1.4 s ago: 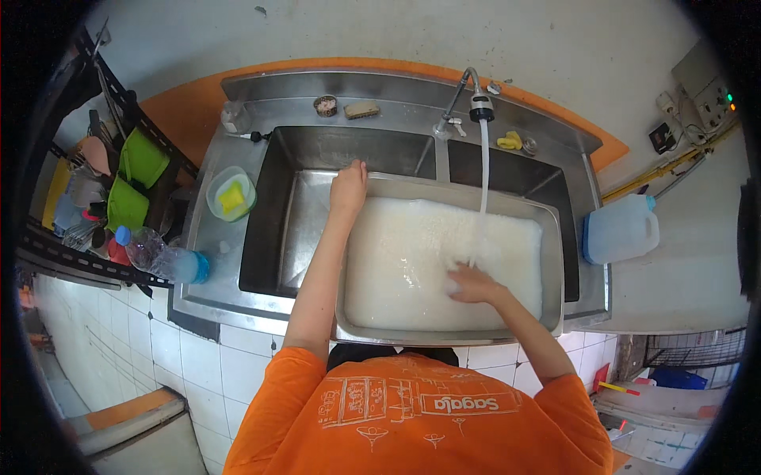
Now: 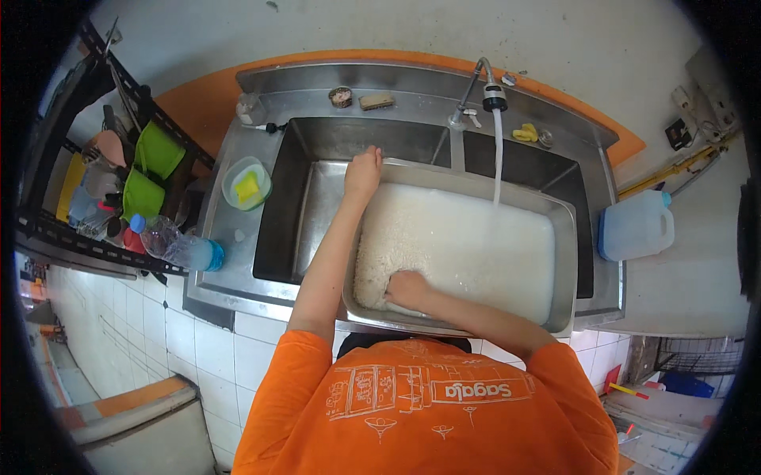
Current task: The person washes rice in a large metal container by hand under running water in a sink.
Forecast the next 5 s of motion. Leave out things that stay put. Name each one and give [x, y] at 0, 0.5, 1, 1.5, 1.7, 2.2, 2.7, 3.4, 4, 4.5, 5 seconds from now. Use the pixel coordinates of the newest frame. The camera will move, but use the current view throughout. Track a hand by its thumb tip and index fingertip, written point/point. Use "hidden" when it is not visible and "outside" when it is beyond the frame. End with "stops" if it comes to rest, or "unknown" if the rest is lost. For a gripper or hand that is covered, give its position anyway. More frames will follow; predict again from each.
right hand: [389, 296]/[399, 292] [412, 250]/[417, 230] [474, 276]/[480, 262] [388, 200]/[396, 203] [376, 222]/[387, 220] [485, 274]/[482, 260] [432, 288]/[420, 268] [455, 288]/[447, 267] [480, 273]/[482, 259] [481, 225]/[489, 227] [505, 156]/[508, 153]

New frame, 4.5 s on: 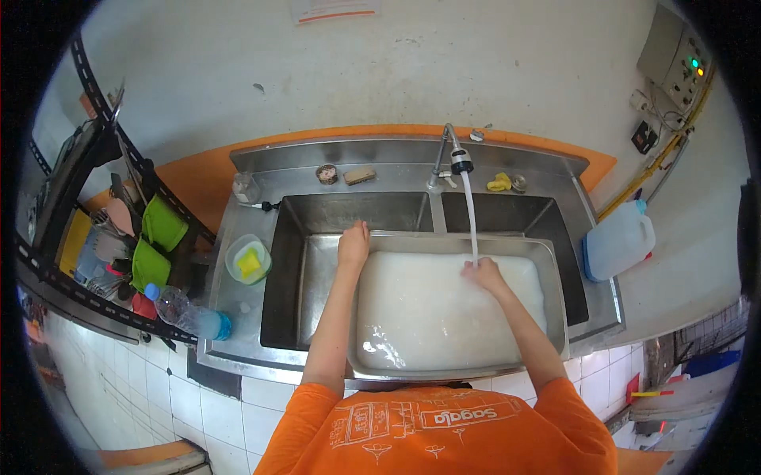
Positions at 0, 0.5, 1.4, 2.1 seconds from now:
large metal tray of rice: [454, 305] [439, 303] [448, 300] [445, 301]
left hand: [366, 222]/[362, 230] [368, 224]/[366, 231] [368, 221]/[367, 227] [362, 205]/[362, 210]
right hand: [466, 278]/[474, 279] [476, 211]/[480, 208] [500, 220]/[512, 202] [552, 315]/[552, 315]

